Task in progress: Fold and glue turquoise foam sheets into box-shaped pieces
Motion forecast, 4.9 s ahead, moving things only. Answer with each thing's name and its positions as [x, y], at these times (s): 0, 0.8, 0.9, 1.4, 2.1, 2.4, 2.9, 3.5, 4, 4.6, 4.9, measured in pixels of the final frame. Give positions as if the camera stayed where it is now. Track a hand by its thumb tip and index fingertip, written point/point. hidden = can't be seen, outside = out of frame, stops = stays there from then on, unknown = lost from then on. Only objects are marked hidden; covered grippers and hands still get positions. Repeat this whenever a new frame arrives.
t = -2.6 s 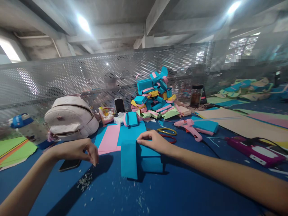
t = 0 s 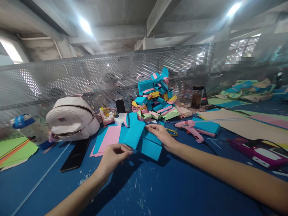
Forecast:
folded turquoise foam box piece: [142, 140] [142, 137] [142, 137] [142, 138] [142, 139] [142, 140] [141, 148] [146, 156] [146, 162] [145, 165] [139, 161]
left hand: [134, 150]/[129, 156] [127, 145]/[126, 146] [127, 147]/[127, 147] [144, 181]/[138, 180] [94, 165]/[84, 172] [88, 170]/[84, 176] [118, 155]/[125, 135] [134, 159]/[145, 152] [137, 169]/[147, 156] [139, 177]/[136, 168] [129, 156]/[129, 155]
right hand: [145, 126]/[144, 128] [147, 124]/[145, 126] [147, 124]/[145, 126] [147, 125]/[145, 127] [146, 126]/[145, 129] [146, 126]/[145, 129] [143, 133]/[142, 134] [141, 141]/[141, 144] [140, 146]/[138, 148] [139, 150]/[140, 153] [139, 145]/[141, 149]

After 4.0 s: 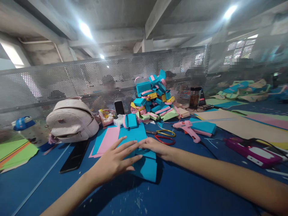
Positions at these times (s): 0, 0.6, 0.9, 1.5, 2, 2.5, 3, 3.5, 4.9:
folded turquoise foam box piece: [142, 162] [141, 164] [135, 161] [135, 164] [129, 157] [120, 161] [116, 167] [121, 171] [130, 158]
left hand: [133, 168]/[143, 156] [135, 176]/[133, 168] [126, 156]/[126, 156] [125, 158]/[130, 141] [118, 152]/[120, 138] [119, 149]/[120, 146] [117, 151]/[116, 155] [121, 151]/[122, 154] [121, 157]/[126, 160]
right hand: [136, 146]/[135, 148] [136, 150]/[137, 153] [136, 146]/[138, 149] [136, 150]/[142, 151] [136, 148]/[144, 150] [133, 158]/[135, 159] [132, 158]/[133, 161] [132, 156]/[134, 159] [137, 158]/[129, 142]

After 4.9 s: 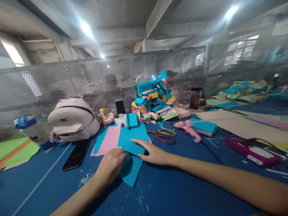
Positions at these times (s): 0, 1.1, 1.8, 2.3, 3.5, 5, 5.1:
left hand: [123, 156]/[128, 158] [127, 163]/[132, 154] [128, 163]/[133, 162] [129, 164]/[133, 162] [140, 173]/[146, 163] [132, 160]/[130, 163] [130, 157]/[128, 162]
right hand: [139, 156]/[130, 141] [138, 152]/[132, 143] stops

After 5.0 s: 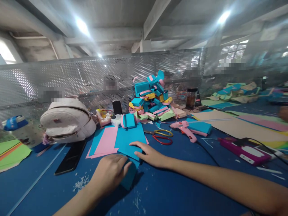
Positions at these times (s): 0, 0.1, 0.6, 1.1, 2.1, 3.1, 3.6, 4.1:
folded turquoise foam box piece: [129, 156] [129, 156] [129, 156] [127, 157] [147, 182] [144, 163] [144, 161] [146, 163]
left hand: [129, 162]/[127, 165] [126, 159]/[125, 164] [129, 166]/[130, 156] [133, 184]/[137, 170] [127, 179]/[135, 180] [136, 170]/[141, 160] unknown
right hand: [134, 153]/[129, 145] [134, 152]/[129, 145] [135, 152]/[129, 144] [135, 152]/[129, 144] [142, 162]/[149, 159] [142, 153]/[136, 155] [142, 154]/[138, 156] [145, 153]/[140, 153]

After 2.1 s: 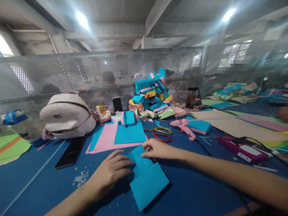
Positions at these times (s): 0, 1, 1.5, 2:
folded turquoise foam box piece: [146, 177] [143, 159] [143, 157] [145, 159]
left hand: [126, 173]/[134, 175] [135, 166]/[141, 156] unknown
right hand: [141, 158]/[148, 155] [141, 150]/[136, 152] [141, 150]/[138, 152] [145, 149]/[140, 149]

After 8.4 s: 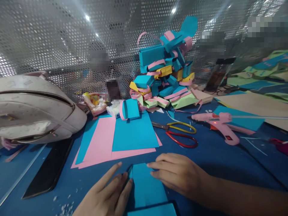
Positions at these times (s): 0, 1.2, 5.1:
folded turquoise foam box piece: [148, 194] [146, 189] [145, 185]
right hand: [157, 174]/[153, 176] [159, 182]/[153, 180] unknown

